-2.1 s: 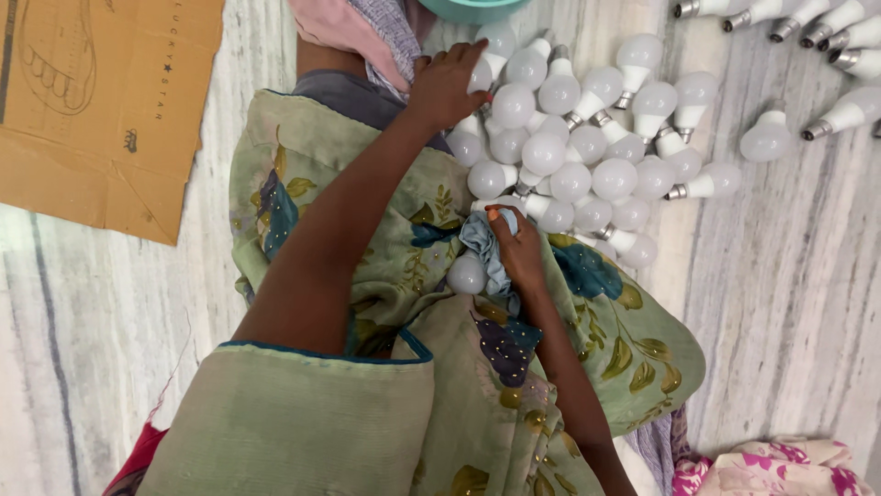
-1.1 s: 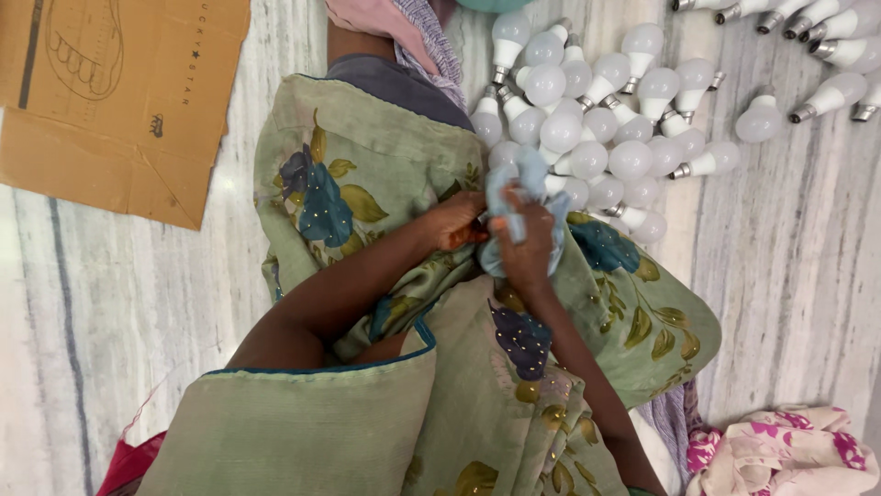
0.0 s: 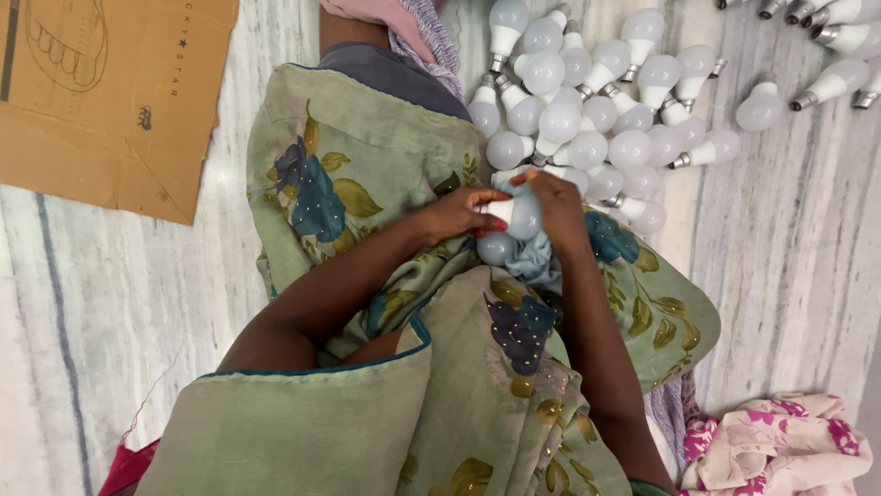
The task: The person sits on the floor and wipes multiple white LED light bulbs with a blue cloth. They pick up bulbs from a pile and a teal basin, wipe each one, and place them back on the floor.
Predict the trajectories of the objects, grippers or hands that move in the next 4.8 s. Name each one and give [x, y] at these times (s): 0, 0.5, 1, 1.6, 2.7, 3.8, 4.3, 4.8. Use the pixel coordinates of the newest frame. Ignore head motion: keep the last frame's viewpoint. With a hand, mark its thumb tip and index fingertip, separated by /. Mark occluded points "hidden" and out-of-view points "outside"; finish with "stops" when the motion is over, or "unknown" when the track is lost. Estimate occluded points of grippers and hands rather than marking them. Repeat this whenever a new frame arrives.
light blue cloth: [534, 248] [548, 187] [521, 238] [515, 241] [510, 212] [499, 259] [571, 243] [571, 239]
white LED bulb: [515, 215] [498, 188] [515, 192] [519, 182] [518, 113] outside hidden hidden
white LED bulb: [483, 113] [483, 113] [483, 113] [483, 113] [483, 113] [487, 63] [545, 69] [560, 65]
left hand: [502, 225]/[513, 202] [502, 197]/[504, 184] [502, 191]/[506, 194] [507, 192]/[505, 180] [502, 171]/[505, 179] [474, 93]/[480, 34] [520, 123]/[526, 102] [489, 301]/[502, 270]
right hand: [529, 173]/[515, 179] [508, 188]/[526, 162] [514, 189]/[529, 164] [532, 181]/[533, 171] [538, 134]/[544, 120] [496, 209]/[490, 210] [616, 185]/[604, 182] [627, 193]/[618, 187]

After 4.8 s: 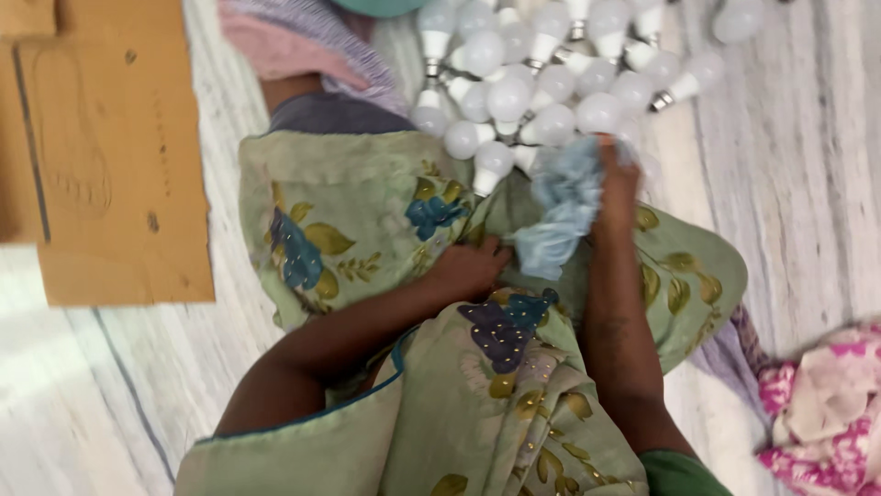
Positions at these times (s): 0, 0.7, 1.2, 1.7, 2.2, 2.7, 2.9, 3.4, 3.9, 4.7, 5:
light blue cloth: [562, 207] [485, 159] [496, 231] [482, 224] [605, 180] [549, 178] [561, 169] [496, 176] [497, 186] [559, 164] [625, 156]
white LED bulb: [491, 165] [491, 165] [491, 165] [491, 165] [491, 165] [486, 159] [491, 164] [524, 200] [519, 192] hidden hidden
left hand: [496, 292]/[502, 259] [449, 168]/[449, 158] [470, 199]/[466, 170] [365, 15]/[364, 12] [471, 142]/[463, 125] [479, 182]/[455, 147] [480, 187]/[466, 152] [489, 224]/[482, 201] [487, 213]/[476, 183] outside [471, 146]/[464, 114]
right hand: [599, 142]/[594, 138] [443, 209]/[453, 175] [518, 167]/[493, 173] [496, 168]/[481, 177] [676, 139]/[643, 122] [609, 127]/[586, 119] [624, 129]/[606, 115] [513, 148]/[503, 146] [493, 160]/[495, 148] [638, 129]/[616, 116] [706, 143]/[679, 112]

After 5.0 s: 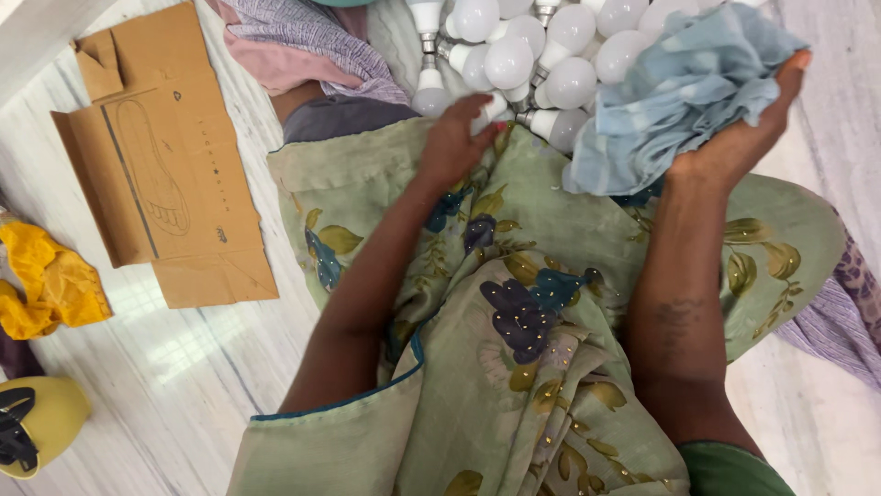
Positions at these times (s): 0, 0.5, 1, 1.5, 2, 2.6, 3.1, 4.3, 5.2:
light blue cloth: [681, 103] [622, 113] [600, 120] [499, 138] [511, 173] [515, 179] [499, 191] [493, 188] [622, 117]
white LED bulb: [483, 114] [476, 118] [471, 120] [448, 139] [481, 165] [480, 158] [471, 130] [394, 21] [398, 69]
left hand: [501, 126]/[489, 94] [497, 120]/[485, 77] [477, 138]/[459, 108] [457, 139]/[467, 143] [492, 184]/[484, 150] [480, 172]/[480, 144] [461, 141]/[470, 139] [373, 51]/[392, 39] [476, 105]/[457, 69]
right hand: [800, 63]/[755, 29] [720, 54]/[689, 43] [682, 59]/[659, 49] [460, 189]/[458, 150] [521, 131]/[508, 134] [526, 136]/[509, 139] [497, 152]/[500, 138] [494, 150]/[491, 151] [706, 79]/[673, 53]

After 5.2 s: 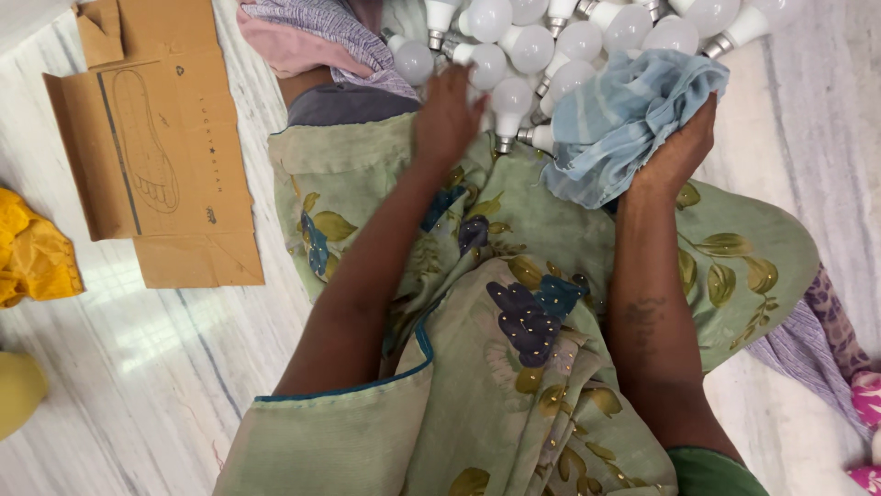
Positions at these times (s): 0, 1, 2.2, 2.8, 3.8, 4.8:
light blue cloth: [630, 124] [603, 126] [647, 121] [559, 115] [530, 163] [669, 160]
white LED bulb: [511, 105] [511, 105] [516, 103] [540, 156] hidden hidden
right hand: [714, 92]/[684, 65] [681, 86]/[660, 66] [742, 92]/[730, 64] [569, 94]/[576, 85] [546, 120]/[533, 121] [686, 125]/[745, 102]

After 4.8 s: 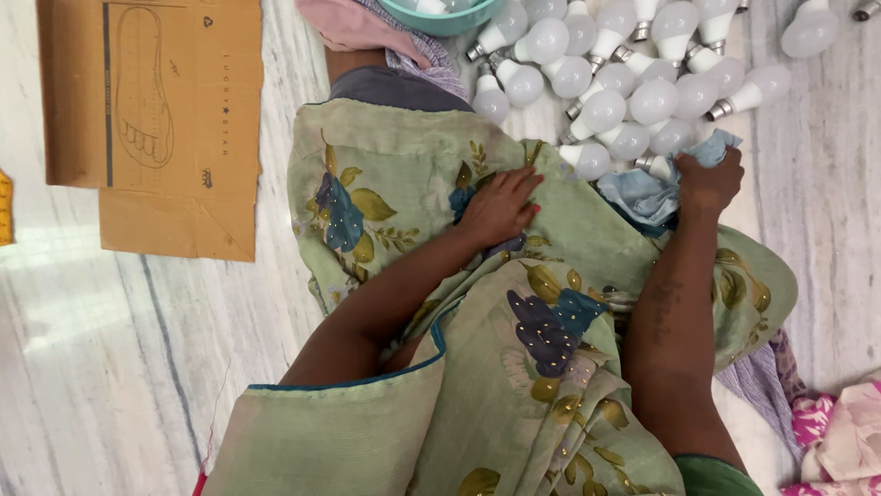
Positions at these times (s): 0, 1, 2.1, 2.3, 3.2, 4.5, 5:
light blue cloth: [654, 190] [648, 188] [653, 193] [662, 195] [608, 206] [578, 199] [733, 161]
white LED bulb: hidden hidden [676, 135] [680, 121] [555, 175] hidden hidden
left hand: [536, 208]/[538, 174] [552, 187]/[522, 183] [551, 210]/[529, 203] [558, 202]/[540, 200] [538, 179]/[549, 181] [492, 52]/[473, 30] [620, 198]/[649, 176]
right hand: [674, 161]/[724, 150] [665, 168]/[718, 160] [670, 158]/[716, 142] [685, 163]/[721, 137] [618, 170]/[611, 168] [599, 167]/[622, 162] [811, 141]/[816, 119]

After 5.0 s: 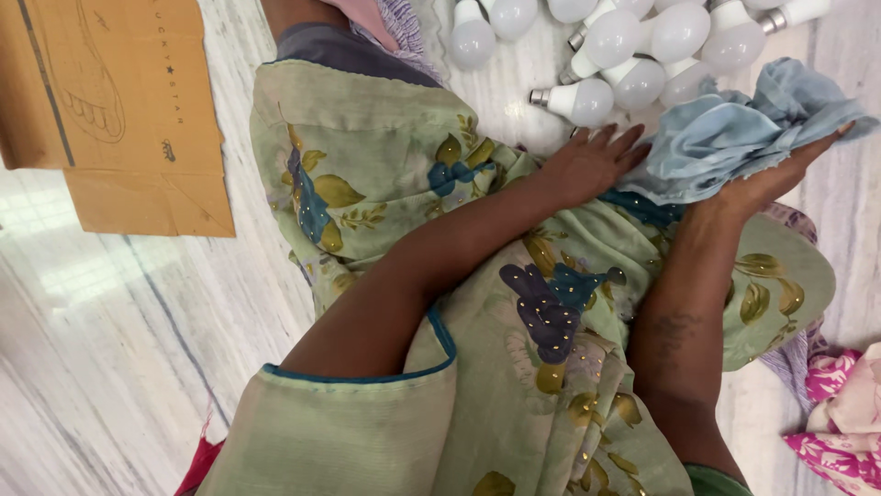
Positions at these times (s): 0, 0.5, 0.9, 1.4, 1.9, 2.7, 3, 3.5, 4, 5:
light blue cloth: [743, 134] [727, 129] [520, 149] [529, 135] [550, 167] [540, 144] [561, 130] [553, 136] [562, 157] [540, 147]
white LED bulb: hidden [518, 154] [514, 151] [509, 148] [514, 130] hidden hidden hidden hidden hidden
white LED bulb: [578, 101] [578, 101] [578, 101] [578, 101] [578, 101] [578, 101] [557, 97] [541, 106] [541, 127] [506, 76]
left hand: [612, 168]/[645, 143] [524, 192]/[514, 137] [525, 182]/[528, 141] [519, 183]/[524, 157] [522, 167]/[526, 134] [512, 144]/[497, 101] [530, 162]/[526, 136] [515, 123]/[496, 101] [512, 132]/[523, 122] [524, 186]/[527, 159]
right hand: [839, 119]/[844, 86] [825, 113]/[859, 79] [495, 197]/[494, 154] [530, 153]/[536, 137] [549, 133]/[548, 120] [540, 135]/[553, 117] [552, 135]/[577, 86] [540, 144]/[574, 96] [563, 129]/[570, 109] [538, 155]/[542, 127]

